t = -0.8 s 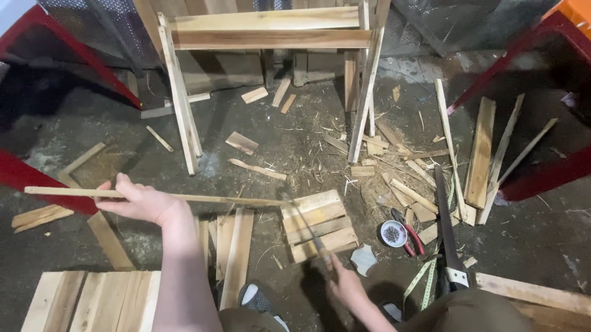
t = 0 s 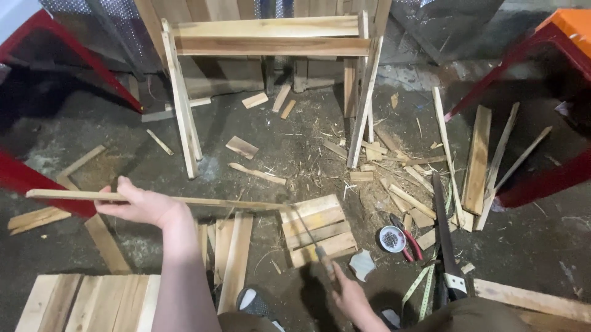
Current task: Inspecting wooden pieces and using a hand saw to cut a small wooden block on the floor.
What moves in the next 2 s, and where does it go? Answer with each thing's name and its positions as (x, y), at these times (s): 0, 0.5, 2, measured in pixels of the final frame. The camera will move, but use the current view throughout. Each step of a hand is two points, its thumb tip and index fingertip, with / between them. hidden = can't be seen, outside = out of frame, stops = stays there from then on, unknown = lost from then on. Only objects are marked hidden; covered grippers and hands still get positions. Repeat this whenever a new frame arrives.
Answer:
long light wooden plank: (157, 200) (159, 192) (168, 173)
left hand: (120, 182)/(111, 187) (121, 163)/(97, 199) (134, 155)/(116, 168)

